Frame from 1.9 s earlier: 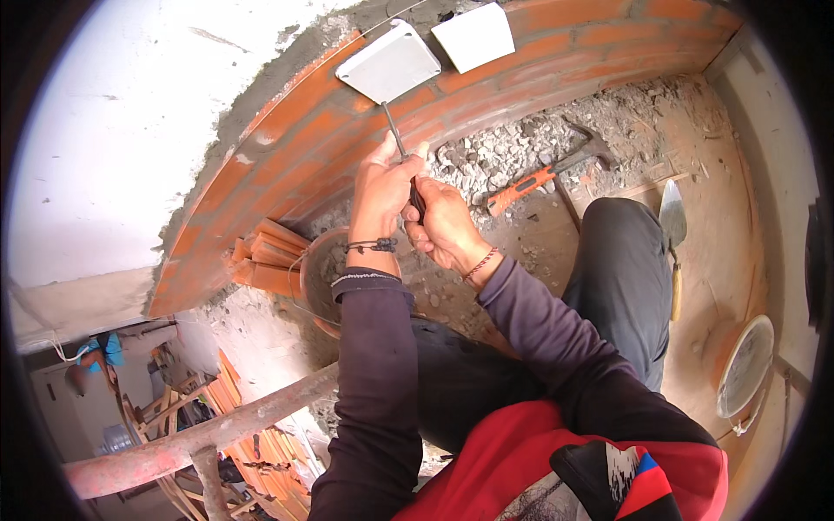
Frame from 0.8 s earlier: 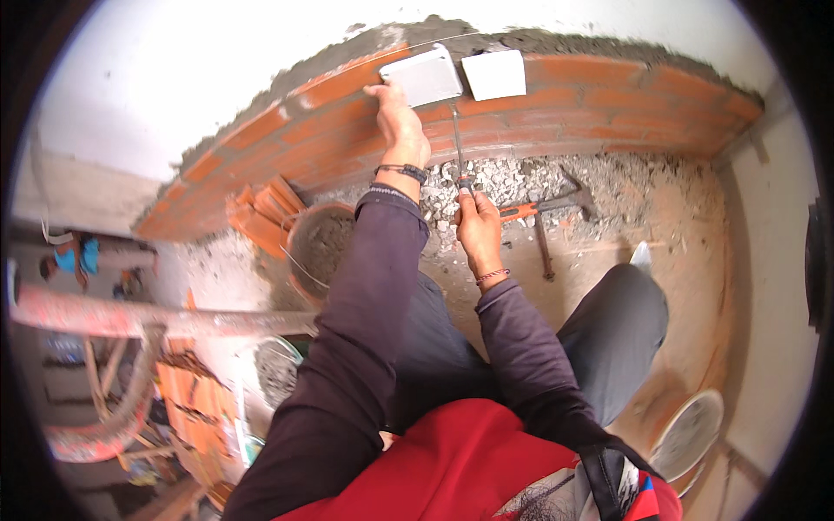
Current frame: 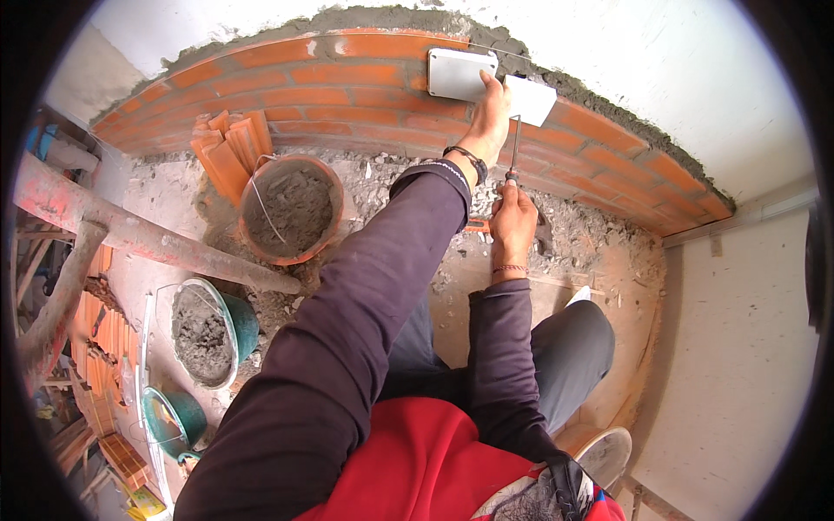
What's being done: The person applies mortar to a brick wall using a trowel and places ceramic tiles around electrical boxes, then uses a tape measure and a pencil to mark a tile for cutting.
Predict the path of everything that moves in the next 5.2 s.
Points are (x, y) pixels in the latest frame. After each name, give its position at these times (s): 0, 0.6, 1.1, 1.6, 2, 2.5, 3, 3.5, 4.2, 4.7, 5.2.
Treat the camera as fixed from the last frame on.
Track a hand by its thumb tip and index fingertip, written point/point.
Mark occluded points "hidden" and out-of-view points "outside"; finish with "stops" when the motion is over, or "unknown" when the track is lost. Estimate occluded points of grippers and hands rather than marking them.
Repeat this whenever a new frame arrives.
black-handled screwdriver: (515, 155) (488, 171) (559, 246) (571, 236) (550, 225) (528, 231) (520, 226) (513, 197) (525, 203) (530, 201) (627, 290)
left hand: (485, 69)/(506, 92) (413, 79)/(435, 87) (398, 80)/(402, 98) (400, 186)/(386, 176) (408, 196)/(394, 177) (427, 295)/(434, 321) (475, 355)/(481, 344) (483, 349)/(487, 349) (483, 332)/(484, 335) (555, 416)/(534, 412) (486, 367)/(488, 360)
right hand: (510, 182)/(496, 193) (500, 185)/(506, 198) (575, 259)/(584, 255) (581, 249)/(591, 241) (562, 238)/(571, 227) (537, 240)/(546, 233) (524, 240)/(531, 225) (521, 213)/(528, 207) (534, 218)/(541, 210) (535, 213)/(542, 209) (620, 306)/(622, 310)

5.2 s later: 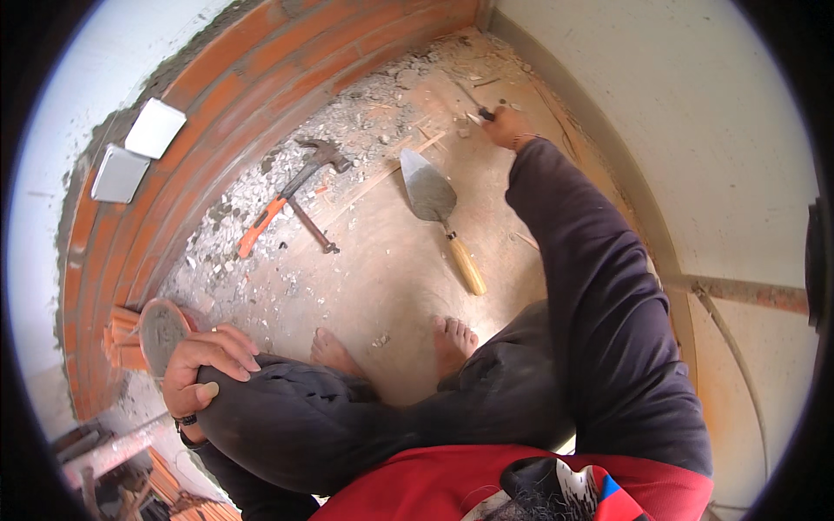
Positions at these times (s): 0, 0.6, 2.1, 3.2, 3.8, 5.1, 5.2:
black-handled screwdriver: (476, 103) (568, 130) hidden hidden hidden hidden hidden
wooden-handled trowel: (437, 207) (437, 207) (349, 177) (110, 90) (109, 93) (110, 82) (109, 82)
left hand: (211, 401)/(244, 378) (210, 352)/(242, 341) (205, 325)/(233, 312) (173, 370)/(190, 340) (172, 360)/(191, 329) stops
right hand: (483, 124)/(495, 124) (552, 148)/(561, 151) (385, 205)/(393, 203) (139, 55)/(141, 44) (133, 67)/(143, 51) (125, 50)/(145, 26) (125, 50)/(145, 25)

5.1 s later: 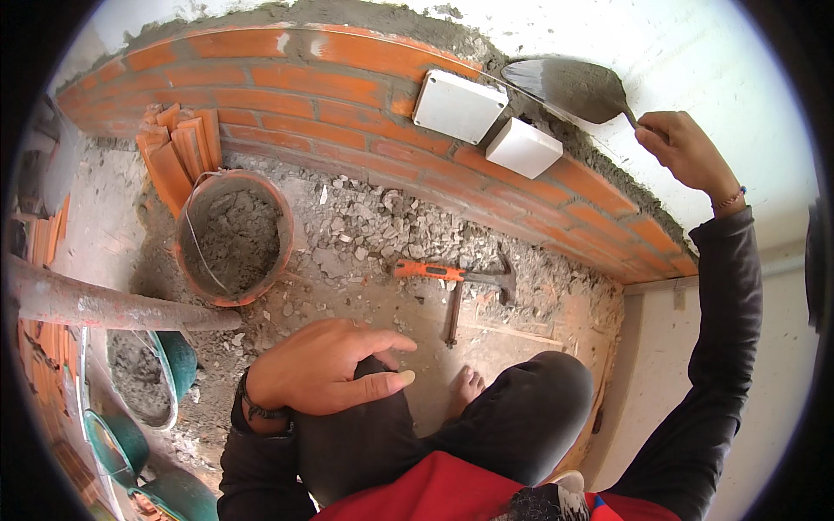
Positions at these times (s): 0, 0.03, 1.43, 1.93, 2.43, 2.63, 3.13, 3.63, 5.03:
wooden-handled trowel: (593, 94) (593, 93) (603, 81) (490, 212) (397, 330) (393, 330) (409, 336) stops
left hand: (401, 386)/(406, 344) (401, 386)/(406, 343) (404, 395)/(406, 353) (388, 397)/(385, 379) (351, 407)/(373, 391) (344, 399)/(367, 377) (305, 369)/(332, 370) (344, 381)/(352, 387) (349, 391)/(354, 390)
right hand: (637, 132)/(646, 136) (638, 132)/(647, 137) (648, 112)/(655, 122) (541, 250)/(546, 245) (426, 352)/(428, 342) (426, 353)/(425, 341) (444, 334)/(437, 322) (511, 211)/(521, 173) (585, 358)/(553, 345)

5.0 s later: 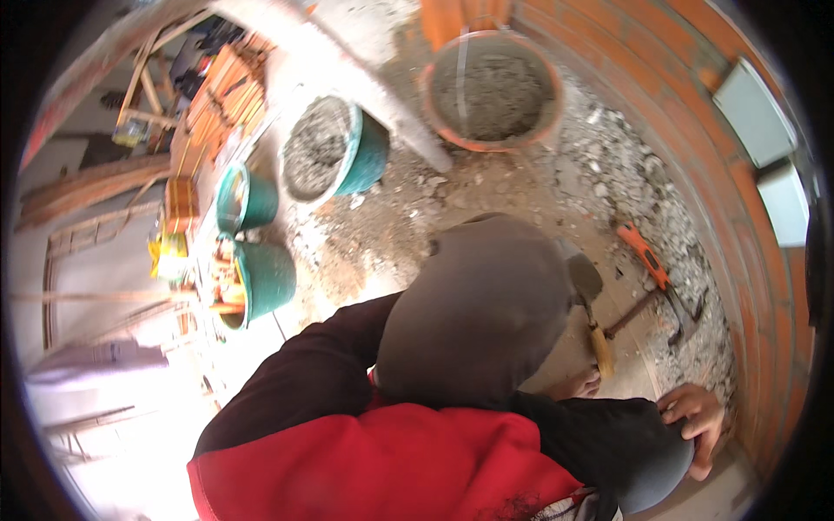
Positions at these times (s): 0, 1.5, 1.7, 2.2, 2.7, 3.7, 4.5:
long orange ceramic tile: hidden (453, 12) (430, 8) outside hidden hidden hidden
left hand: (494, 300)/(497, 304) (452, 14)/(433, 5) outside unknown
right hand: (691, 454)/(688, 414) (668, 400)/(657, 390) (674, 394)/(668, 384) (737, 359)/(740, 351) unknown

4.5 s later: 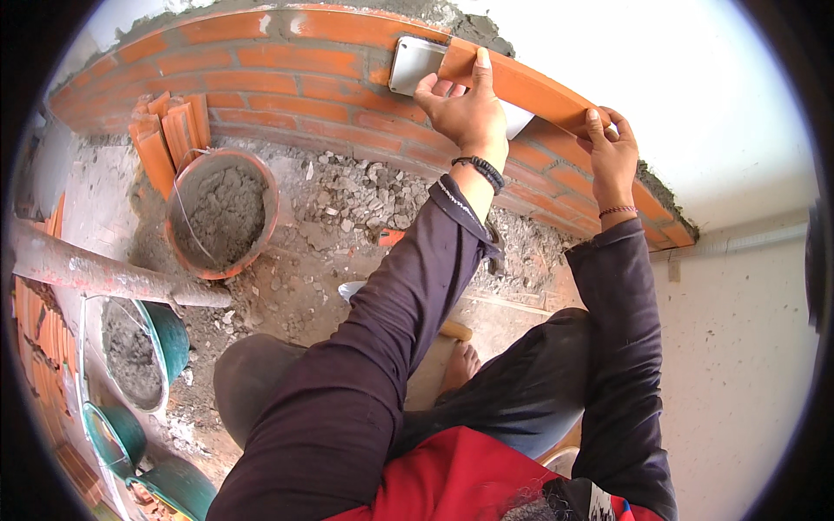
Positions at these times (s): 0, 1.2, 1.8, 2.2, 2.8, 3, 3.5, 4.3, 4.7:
long orange ceramic tile: (526, 90) (514, 93) (518, 92) (524, 93) (527, 94) (525, 93) (507, 97) (508, 89) (514, 100)
left hand: (484, 56)/(436, 76) (468, 60)/(426, 79) (474, 62)/(428, 79) (479, 65)/(434, 78) (482, 66)/(437, 78) (478, 63)/(458, 78) (467, 60)/(460, 65) (464, 60)/(457, 70) (470, 59)/(461, 65)
right hand: (590, 110)/(596, 111) (578, 115)/(586, 113) (579, 120)/(587, 123) (584, 122)/(594, 125) (586, 122)/(596, 126) (586, 122)/(594, 124) (582, 123)/(588, 118) (583, 128)/(586, 126) (582, 128)/(583, 126)

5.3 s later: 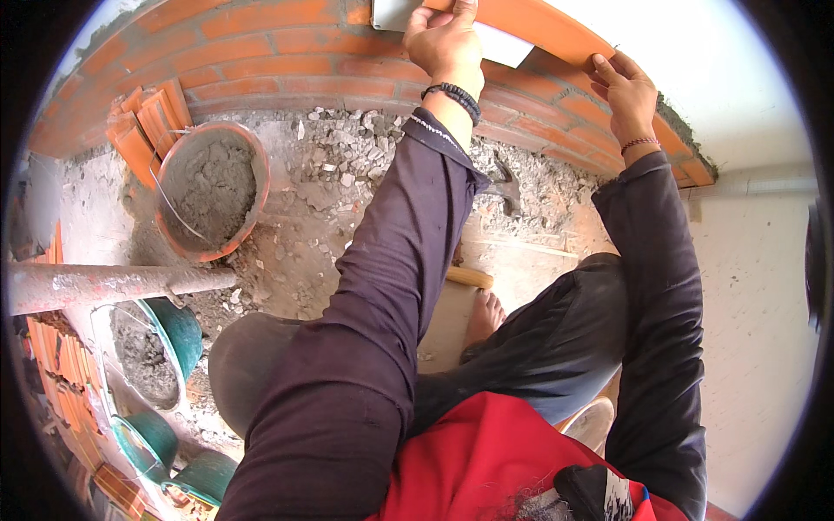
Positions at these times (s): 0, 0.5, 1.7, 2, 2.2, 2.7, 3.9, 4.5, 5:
long orange ceramic tile: (532, 22) (549, 13) outside (460, 10) (479, 63) (489, 144) (550, 197) (515, 169) (486, 157)
left hand: outside/(461, 2) outside outside outside (448, 5)/(419, 21) (482, 94)/(438, 102) (549, 156)/(506, 169) (495, 115)/(474, 130) (446, 104)/(439, 122)
right hand: (594, 55)/(604, 52) (612, 46)/(618, 43) (634, 48)/(636, 39) (651, 326)/(614, 294) (633, 340)/(614, 306) (624, 303)/(606, 277) (641, 299)/(623, 280) (642, 296)/(623, 291) (616, 259)/(588, 262)

